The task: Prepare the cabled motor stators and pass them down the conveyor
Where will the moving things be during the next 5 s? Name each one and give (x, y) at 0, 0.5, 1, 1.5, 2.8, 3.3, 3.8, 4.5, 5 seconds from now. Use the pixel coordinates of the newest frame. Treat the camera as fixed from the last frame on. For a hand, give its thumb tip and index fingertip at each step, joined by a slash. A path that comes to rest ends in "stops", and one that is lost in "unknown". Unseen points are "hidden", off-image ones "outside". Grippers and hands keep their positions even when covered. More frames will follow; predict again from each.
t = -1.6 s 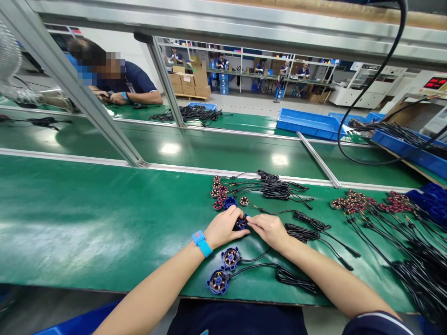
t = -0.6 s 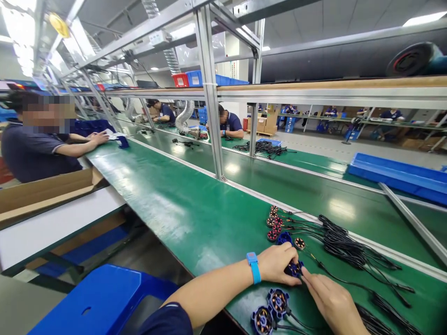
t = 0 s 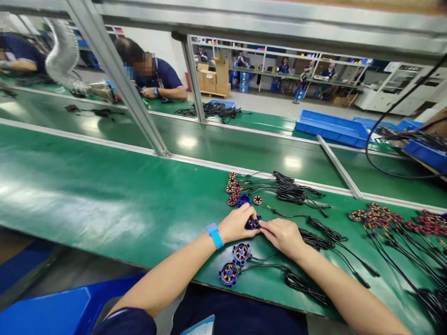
cabled stator in blue housing: (253, 222) (250, 220) (254, 220) (257, 217) hidden hidden (250, 239) stops
copper-wound stator with black cable: (258, 200) (258, 200) (258, 200) (258, 200) (256, 199) (255, 206) (255, 214) stops
blue plastic motor housing: (244, 200) (244, 200) (244, 200) (244, 200) (244, 200) hidden hidden (256, 214) (254, 217)
right hand: (261, 228)/(259, 224) (261, 226)/(254, 219) (258, 223)/(255, 217) (264, 224)/(261, 215) (253, 203)/(255, 198) unknown

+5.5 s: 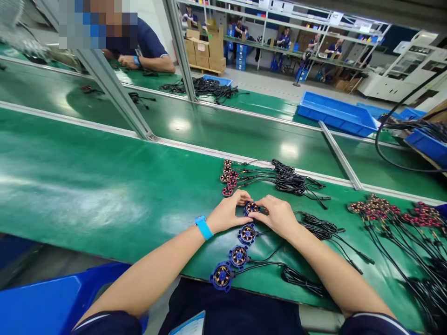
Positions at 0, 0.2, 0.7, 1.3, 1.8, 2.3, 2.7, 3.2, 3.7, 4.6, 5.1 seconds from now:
copper-wound stator with black cable: (251, 208) (251, 208) (250, 209) (250, 210) (248, 210) (247, 210) (244, 209) (243, 211) (243, 206) (242, 205) (246, 209)
blue plastic motor housing: (251, 210) (251, 210) (251, 210) (250, 210) (248, 212) (247, 215) (244, 214) (242, 216) (243, 208) (242, 207) (246, 210)
left hand: (253, 220)/(250, 200) (253, 221)/(248, 200) (254, 222)/(248, 200) (254, 222)/(250, 201) (252, 221)/(249, 201) (250, 219)/(248, 200) (250, 226)/(248, 200) (249, 218)/(249, 210) (253, 214)/(243, 203) (248, 217)/(242, 201) (251, 214)/(248, 203)
right hand: (248, 214)/(255, 207) (249, 219)/(255, 201) (257, 219)/(258, 218) (250, 220)/(252, 205) (248, 223)/(252, 210) (243, 229)/(246, 214) (264, 221)/(259, 211) (260, 206)/(260, 203) (251, 208)/(249, 206) (253, 212)/(247, 205) (249, 212)/(246, 205)

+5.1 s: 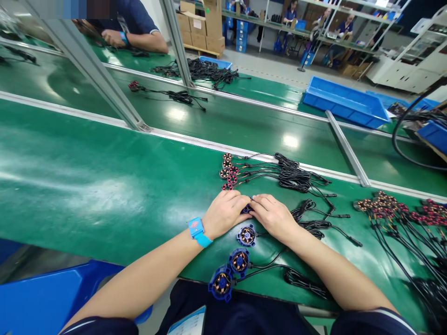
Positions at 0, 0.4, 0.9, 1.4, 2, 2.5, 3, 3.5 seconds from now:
cabled stator in blue housing: (221, 284) (221, 284) (221, 284) (225, 273) (229, 263) (243, 232) (282, 232) (339, 239)
cabled stator in blue housing: (239, 262) (239, 262) (239, 262) (239, 262) (236, 240) (269, 231) (295, 224) hidden
cabled stator in blue housing: (247, 235) (247, 235) (247, 235) (247, 235) (242, 219) (263, 208) (306, 213) (335, 218)
copper-wound stator with black cable: (247, 207) (253, 200) (251, 198) (249, 202) (249, 202) (278, 198) (318, 208) (347, 216)
blue plastic motor housing: (247, 208) (253, 200) (251, 198) (249, 203) (249, 203) (278, 199) (318, 209) (347, 217)
left hand: (252, 213)/(249, 202) (253, 212)/(253, 207) (252, 213)/(255, 204) outside/(257, 281) (244, 281)/(257, 240) (256, 254)/(270, 215) (287, 253)/(303, 215) (273, 198)/(260, 165)
right hand: (250, 211)/(247, 203) (255, 209)/(257, 200) (253, 212)/(256, 202) (317, 293)/(319, 266) (293, 250)/(297, 209) (312, 273)/(314, 242) (363, 284)/(366, 255) (335, 235)/(344, 201)

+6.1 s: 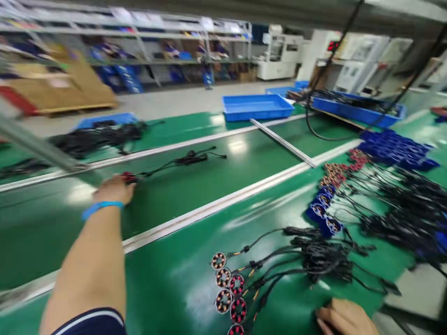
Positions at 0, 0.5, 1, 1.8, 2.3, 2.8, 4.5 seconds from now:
pair of red stators with black cables: (128, 179) hidden hidden (128, 288) (173, 264) (226, 246) (220, 274)

